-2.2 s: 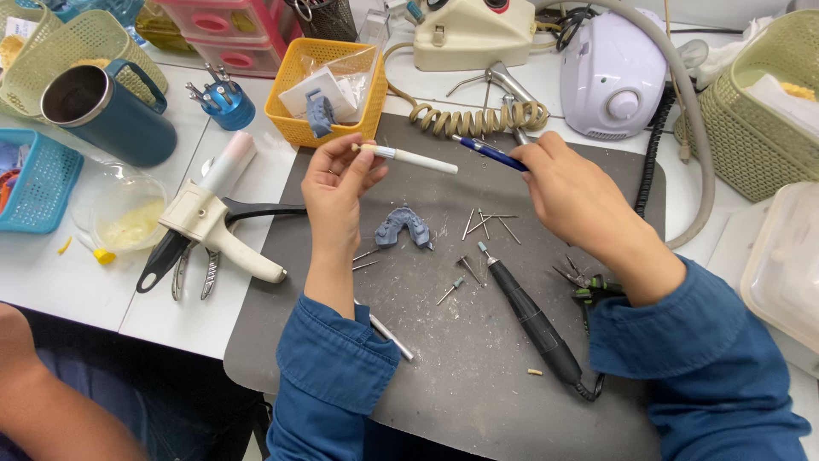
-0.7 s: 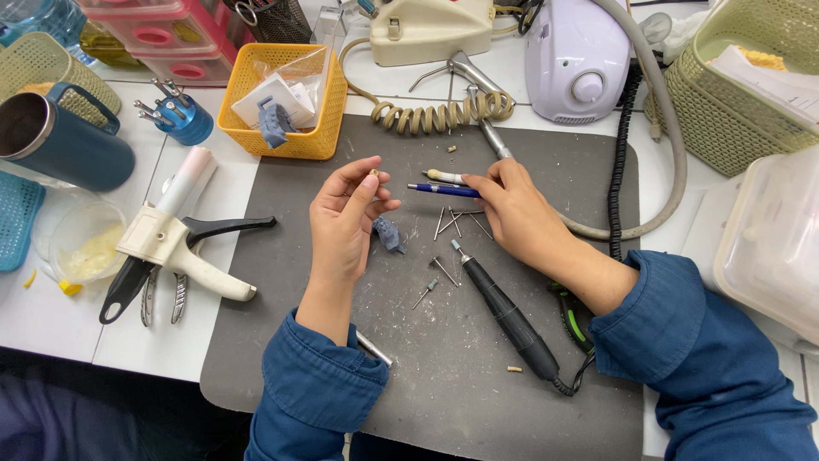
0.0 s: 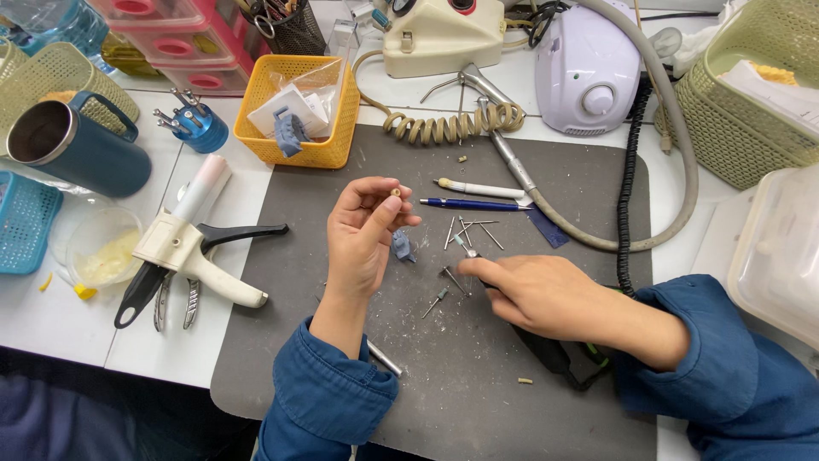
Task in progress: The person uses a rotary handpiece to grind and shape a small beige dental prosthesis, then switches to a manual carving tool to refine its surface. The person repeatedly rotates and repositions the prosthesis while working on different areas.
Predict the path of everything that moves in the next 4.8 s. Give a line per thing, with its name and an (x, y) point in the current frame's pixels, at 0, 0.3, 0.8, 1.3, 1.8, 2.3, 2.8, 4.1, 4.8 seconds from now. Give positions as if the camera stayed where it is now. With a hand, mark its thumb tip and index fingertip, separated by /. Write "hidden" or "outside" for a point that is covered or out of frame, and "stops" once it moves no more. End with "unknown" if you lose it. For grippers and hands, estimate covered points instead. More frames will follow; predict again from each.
black rotary handpiece: (527, 333) (535, 296) (579, 270) (619, 326) (604, 360) stops
small beige dental prosthesis: (395, 193) (401, 205) (425, 235) (470, 291) (481, 307) (488, 319) (487, 324) (484, 319) (485, 318)
left hand: (392, 200)/(392, 185) (397, 209)/(399, 194) (422, 242)/(422, 222) (465, 298)/(463, 281) (474, 314)/(475, 297) (478, 325)/(471, 309) (476, 326)/(470, 312) (477, 326)/(470, 308) (478, 323)/(476, 305)
right hand: (495, 300)/(463, 264) (526, 250)/(478, 228) (556, 258)/(536, 183) (573, 340)/(576, 275) (557, 366)/(562, 316) (545, 362)/(550, 320) stops

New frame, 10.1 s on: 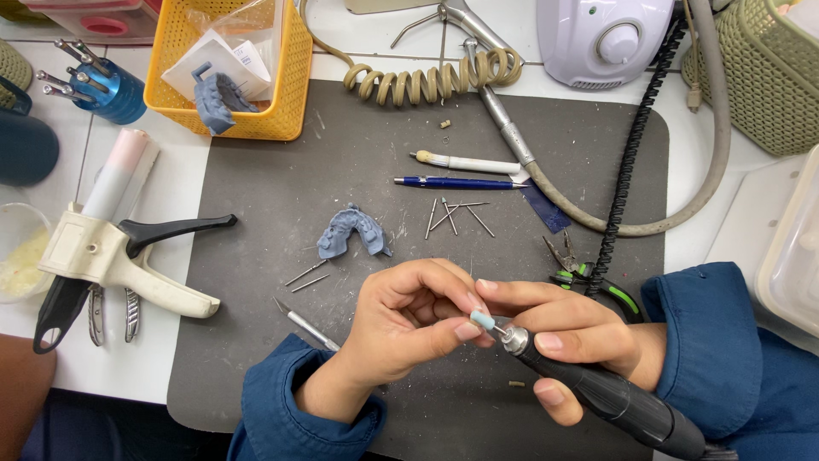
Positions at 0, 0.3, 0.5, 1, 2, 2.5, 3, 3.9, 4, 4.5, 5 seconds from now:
black rotary handpiece: (605, 393) (608, 389) (607, 390) (608, 385) (605, 389) (606, 384) (606, 385) (605, 387) (606, 387) (604, 393) (606, 376)
small beige dental prosthesis: (476, 323) (476, 321) (477, 322) (476, 316) (474, 318) (468, 310) (472, 309) (475, 317) (475, 317) (476, 314) (472, 305)
left hand: (469, 326)/(470, 306) (469, 327)/(465, 306) (468, 329)/(463, 309) (467, 322)/(463, 304) (467, 327)/(457, 316) (459, 316)/(452, 310) (464, 314)/(453, 305) (468, 323)/(460, 304) (469, 324)/(460, 305) (468, 321)/(463, 307) (463, 313)/(455, 305)
right hand: (539, 381)/(548, 337) (540, 375)/(550, 334) (542, 378)/(549, 334) (543, 369)/(553, 327) (537, 373)/(549, 333) (543, 369)/(553, 327) (540, 369)/(551, 326) (540, 373)/(551, 329) (542, 374)/(552, 331) (539, 378)/(548, 336) (541, 359)/(551, 316)

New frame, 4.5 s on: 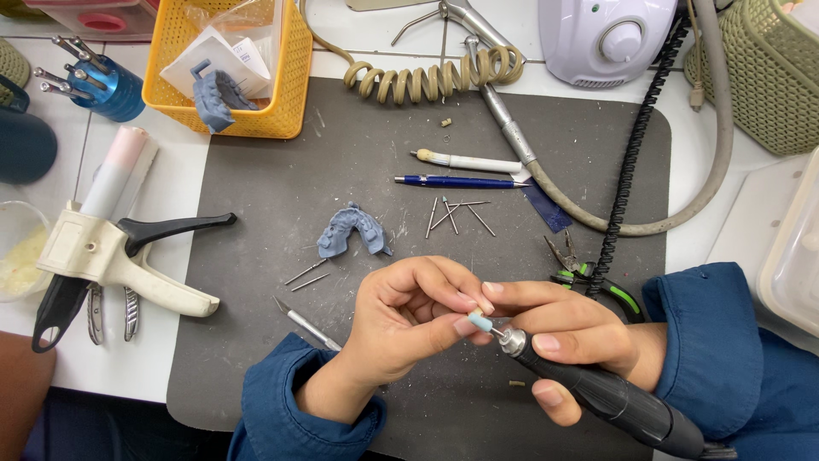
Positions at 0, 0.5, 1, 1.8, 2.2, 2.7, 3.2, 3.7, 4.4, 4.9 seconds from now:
black rotary handpiece: (604, 393) (606, 377) (601, 383) (600, 383) (601, 377) (600, 380) (600, 378) (597, 377) (600, 373) (600, 371)
small beige dental prosthesis: (476, 314) (472, 305) (470, 303) (475, 305) (476, 302) (476, 303) (475, 300) stops
left hand: (468, 321)/(463, 307) (464, 313)/(456, 305) (464, 309)/(452, 269) (468, 309)/(450, 250) (468, 307)/(452, 245) (469, 308)/(454, 245) (467, 303)/(452, 242) (466, 300)/(451, 248) stops
right hand: (539, 378)/(549, 336) (541, 358)/(551, 317) (533, 363)/(545, 322) (532, 368)/(545, 327) (535, 362)/(548, 320) (536, 362)/(547, 322) (536, 359)/(548, 318) (532, 360)/(542, 318) (533, 356)/(544, 317) (538, 352)/(550, 311)

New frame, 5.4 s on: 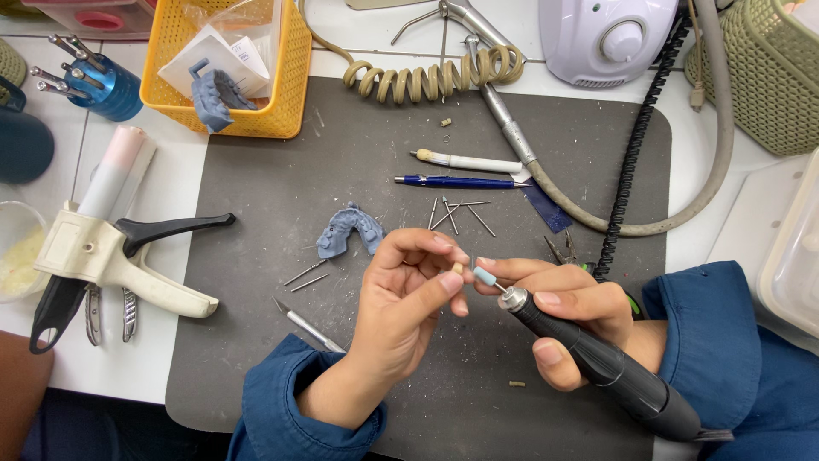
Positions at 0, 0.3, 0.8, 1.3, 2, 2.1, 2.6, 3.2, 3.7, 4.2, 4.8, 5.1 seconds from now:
black rotary handpiece: (601, 362) (599, 354) (598, 358) (597, 367) (600, 364) (600, 364) (604, 362) (606, 371) (607, 376) (606, 375) (609, 384) (601, 383)
small beige dental prosthesis: (457, 269) (447, 249) (470, 279) (472, 287) (471, 283) (471, 283) (470, 284) (472, 294) (476, 301) (474, 297) (472, 293) (475, 290)
left hand: (451, 278)/(441, 247) (441, 257)/(436, 232) (461, 283)/(444, 230) (462, 289)/(444, 238) (462, 289)/(440, 240) (462, 289)/(440, 240) (461, 292)/(438, 240) (459, 300)/(429, 256) (462, 306)/(427, 262) (465, 303)/(430, 264) (465, 304)/(424, 260) (469, 303)/(429, 265)
right hand: (539, 339)/(549, 300) (538, 325)/(548, 285) (536, 334)/(545, 293) (534, 349)/(543, 309) (540, 345)/(551, 303) (539, 343)/(549, 302) (543, 340)/(554, 300) (544, 355)/(553, 313) (548, 360)/(559, 321) (547, 364)/(555, 324) (558, 365)/(567, 323) (550, 368)/(561, 324)

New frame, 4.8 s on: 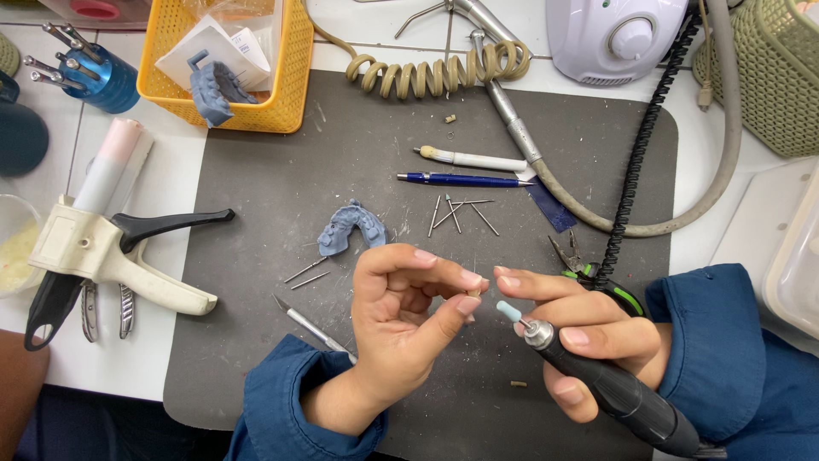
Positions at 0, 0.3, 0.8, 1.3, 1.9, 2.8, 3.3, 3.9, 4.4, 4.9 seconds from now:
black rotary handpiece: (613, 387) (604, 386) (614, 379) (617, 378) (633, 373) (625, 375) (624, 374) (623, 374) (628, 370) (620, 379)
small beige dental prosthesis: (475, 293) (478, 290) (481, 302) (478, 308) (484, 320) stops
left hand: (468, 304)/(427, 259) (472, 303)/(431, 265) (471, 312)/(403, 238) (466, 310)/(334, 211) (473, 323)/(310, 252) (473, 326)/(351, 246) (470, 328)/(360, 250) (475, 325)/(364, 249) stops
right hand: (560, 366)/(571, 325) (552, 369)/(564, 326) (559, 363)/(570, 321) (560, 370)/(564, 324) (573, 361)/(567, 318) (562, 368)/(560, 323) (563, 363)/(563, 319) (558, 367)/(559, 322) (573, 359)/(567, 317) (557, 374)/(552, 329)

